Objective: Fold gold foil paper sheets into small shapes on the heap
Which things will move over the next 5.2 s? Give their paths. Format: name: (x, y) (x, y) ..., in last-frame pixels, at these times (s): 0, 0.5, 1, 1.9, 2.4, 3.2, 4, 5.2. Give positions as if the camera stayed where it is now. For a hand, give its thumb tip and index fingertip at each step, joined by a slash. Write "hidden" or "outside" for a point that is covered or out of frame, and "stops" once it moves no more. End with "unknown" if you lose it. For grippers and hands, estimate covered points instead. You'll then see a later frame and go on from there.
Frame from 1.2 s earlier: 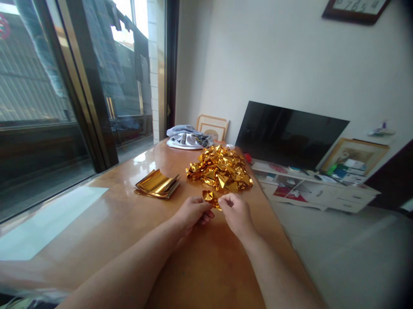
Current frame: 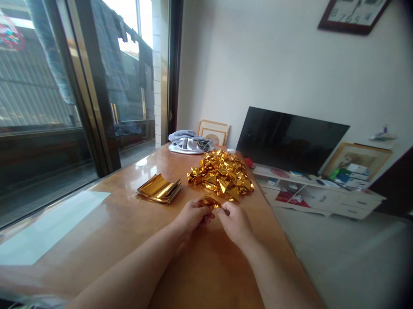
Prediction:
folded gold foil ingot: (210, 203) (214, 199) (214, 200) (214, 205) (215, 204) (209, 207) (209, 208) (193, 192)
left hand: (216, 209)/(215, 207) (206, 203)/(211, 199) (208, 204)/(213, 199) (206, 209)/(215, 206) (208, 205)/(210, 206) (203, 200)/(206, 210) (208, 199)/(208, 206) (200, 192)/(197, 193)
right hand: (220, 210)/(224, 218) (227, 207)/(225, 209) (226, 208)/(220, 199) (224, 210)/(224, 216) (224, 205)/(224, 214) (219, 206)/(216, 205) (219, 207)/(216, 199) (218, 206)/(216, 207)

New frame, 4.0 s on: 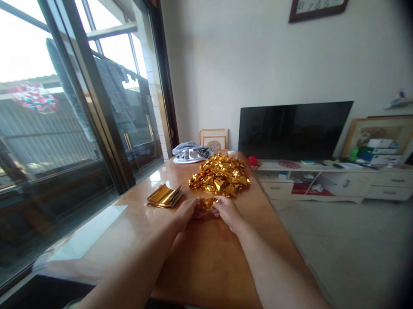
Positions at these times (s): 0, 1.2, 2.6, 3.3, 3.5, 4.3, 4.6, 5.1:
folded gold foil ingot: (205, 205) (192, 195) (196, 182) hidden hidden hidden hidden hidden
small gold foil sheet: hidden hidden hidden hidden hidden hidden (205, 178) (213, 193)
left hand: (202, 198)/(206, 204) (198, 193)/(195, 195) (199, 171)/(197, 171) unknown
right hand: (213, 203)/(212, 197) (213, 203)/(212, 204) (212, 201)/(212, 204) (212, 200)/(213, 205) (212, 201)/(213, 205) (213, 203)/(214, 207) (216, 195)/(215, 202) (218, 191)/(216, 194)

